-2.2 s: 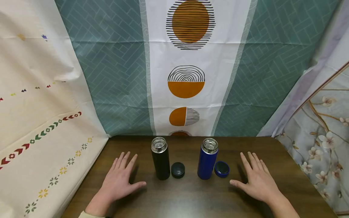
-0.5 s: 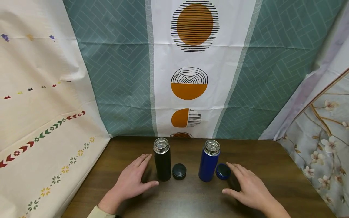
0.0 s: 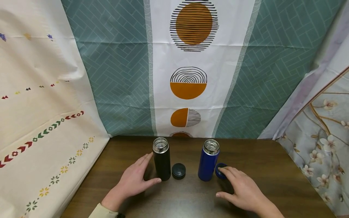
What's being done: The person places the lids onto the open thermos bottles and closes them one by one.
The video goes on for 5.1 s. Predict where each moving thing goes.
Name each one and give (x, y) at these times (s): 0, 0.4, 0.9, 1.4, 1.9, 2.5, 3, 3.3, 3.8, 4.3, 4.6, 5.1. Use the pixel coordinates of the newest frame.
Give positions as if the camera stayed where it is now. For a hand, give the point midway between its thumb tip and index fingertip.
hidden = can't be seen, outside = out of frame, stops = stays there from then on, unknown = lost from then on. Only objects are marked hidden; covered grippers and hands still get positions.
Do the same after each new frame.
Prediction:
left hand: (155, 166) (157, 165) (158, 163) (159, 162) (160, 161) (161, 160) stops
right hand: (216, 181) (210, 184) (202, 188) (190, 185) (180, 179) (172, 170) (170, 169) (170, 169) (170, 171) (172, 172) stops

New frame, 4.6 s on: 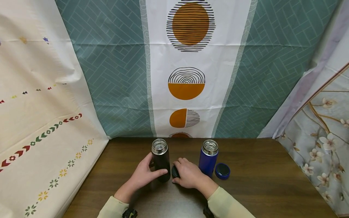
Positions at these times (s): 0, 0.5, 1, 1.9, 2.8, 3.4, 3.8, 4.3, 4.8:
black thermos bottle: (161, 162) (161, 162) (161, 162) (164, 165) (174, 172) (182, 178) (185, 179) (188, 180) (188, 180)
black thermos lid: (175, 172) (175, 173) (175, 174) (178, 178) (192, 184) (203, 184) (210, 180) (214, 173) (215, 164)
left hand: (162, 161) (162, 161) (162, 163) (165, 166) (176, 175) (184, 180) (187, 181) (189, 183) (190, 183)
right hand: (172, 173) (172, 174) (172, 175) (174, 178) (187, 184) (196, 184) (201, 181) (206, 173) (205, 165)

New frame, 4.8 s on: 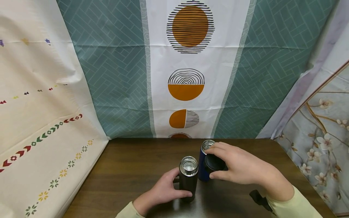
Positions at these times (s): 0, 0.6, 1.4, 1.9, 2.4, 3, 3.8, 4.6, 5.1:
black thermos lid: (214, 163) (206, 158) (196, 160) (194, 161) stops
right hand: (205, 165) (198, 161) (188, 164) (186, 164) (185, 165) (185, 166) (184, 168) (187, 165) (189, 163)

